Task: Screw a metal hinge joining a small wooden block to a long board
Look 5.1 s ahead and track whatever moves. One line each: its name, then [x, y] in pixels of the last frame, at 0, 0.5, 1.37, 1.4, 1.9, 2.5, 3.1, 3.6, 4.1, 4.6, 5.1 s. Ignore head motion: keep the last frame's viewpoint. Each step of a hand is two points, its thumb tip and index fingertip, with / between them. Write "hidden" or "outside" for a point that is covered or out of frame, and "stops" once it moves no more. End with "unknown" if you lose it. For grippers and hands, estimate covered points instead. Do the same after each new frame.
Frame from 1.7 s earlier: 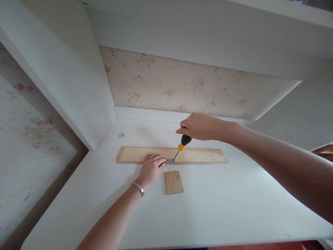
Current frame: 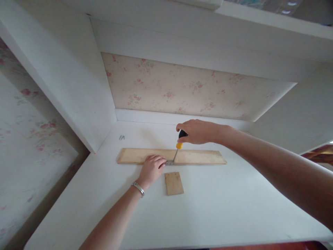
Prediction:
yellow and black screwdriver: [180, 144] [184, 143] [214, 184] [214, 184] [204, 187] [210, 198] [210, 201] [210, 177] [206, 170] stops
small wooden block: [174, 183] [174, 183] [174, 183] [174, 183] [174, 183] [174, 183] [174, 183] [174, 183] [174, 183] [173, 184] [169, 177]
small metal screw: hidden hidden hidden hidden [156, 165] [172, 184] [174, 185] [174, 167] [175, 165] stops
left hand: [164, 164]/[168, 162] [130, 146]/[131, 148] [120, 137]/[121, 138] [120, 136]/[121, 137] [153, 167]/[153, 161] [170, 188]/[174, 182] [172, 189]/[178, 184] [169, 171]/[168, 167] [168, 170]/[168, 168] [174, 192]/[169, 177] [169, 174]/[167, 171]
right hand: [179, 141]/[180, 134] [192, 140]/[191, 135] [231, 191]/[227, 186] [231, 192]/[227, 187] [224, 194]/[219, 187] [231, 210]/[227, 197] [226, 213]/[222, 201] [224, 177]/[223, 176] [217, 169]/[215, 169] stops

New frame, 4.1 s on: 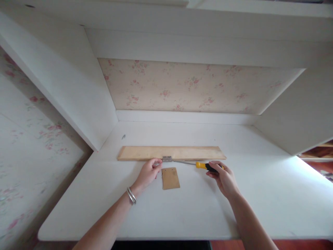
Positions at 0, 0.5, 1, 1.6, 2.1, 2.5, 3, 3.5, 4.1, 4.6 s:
yellow and black screwdriver: [200, 165] [200, 166] [200, 165] [209, 164] [194, 152] [185, 150] [173, 147] [160, 145] [159, 143] [161, 142]
small wooden block: [171, 178] [169, 179] [165, 173] [169, 170] stops
small metal screw: [170, 161] [171, 161] [171, 161] [176, 156] [165, 158] [162, 159] [159, 158] [158, 161] stops
left hand: [162, 165]/[162, 164] [168, 186]/[163, 172] [163, 169]/[162, 167] [165, 165]/[167, 164] [165, 163]/[165, 164] [164, 163]/[165, 164] [164, 163]/[165, 165] stops
right hand: [210, 163]/[210, 164] [209, 163]/[209, 164] [209, 164]/[209, 164] [222, 163]/[223, 162] [205, 146]/[211, 143] [191, 142]/[197, 138] [174, 143]/[177, 137] [158, 139]/[161, 135] [160, 140]/[158, 132] [158, 137]/[161, 130]

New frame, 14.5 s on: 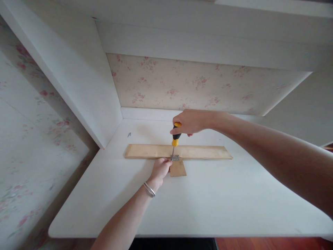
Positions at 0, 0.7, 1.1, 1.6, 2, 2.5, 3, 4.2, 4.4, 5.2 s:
yellow and black screwdriver: [175, 142] [176, 143] [176, 146] [197, 144] [214, 171] [212, 167] [213, 171] [213, 174] [218, 174] [224, 175]
left hand: [173, 163]/[174, 164] [173, 163]/[174, 163] [174, 162]/[174, 163] [173, 162]/[174, 163] [174, 161]/[173, 161] [173, 162]/[173, 161] [172, 163]/[173, 160] [170, 163]/[170, 160] [167, 162]/[166, 160] [130, 135]/[130, 136]
right hand: [174, 134]/[174, 131] [173, 141]/[171, 134] [168, 137]/[183, 137] [209, 135]/[209, 141] [231, 168]/[231, 179] [232, 168]/[226, 172] [232, 173]/[226, 176] [232, 177]/[226, 180] [238, 180]/[233, 182] [245, 182]/[241, 185]

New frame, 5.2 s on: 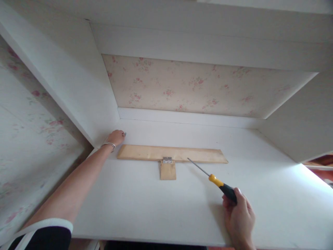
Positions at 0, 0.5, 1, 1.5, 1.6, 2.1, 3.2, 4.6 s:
yellow and black screwdriver: [215, 180] [214, 181] [198, 187] [201, 188] [200, 188] [196, 189] [196, 163] [171, 151]
small metal screw: [124, 135] [121, 136] [152, 163] [164, 170] [164, 171] [160, 171] [169, 161] [160, 164]
left hand: [124, 135]/[124, 137] [119, 137]/[119, 137] [148, 163]/[150, 164] [161, 170]/[163, 173] [161, 170]/[163, 173] [155, 172]/[159, 174] [162, 163]/[163, 165] [163, 163]/[163, 167]
right hand: [235, 189]/[232, 192] [235, 190]/[230, 192] [222, 190]/[212, 190] [226, 193]/[217, 192] [225, 192]/[216, 191] [218, 204]/[215, 191] [209, 164]/[213, 156] [169, 148]/[169, 138]

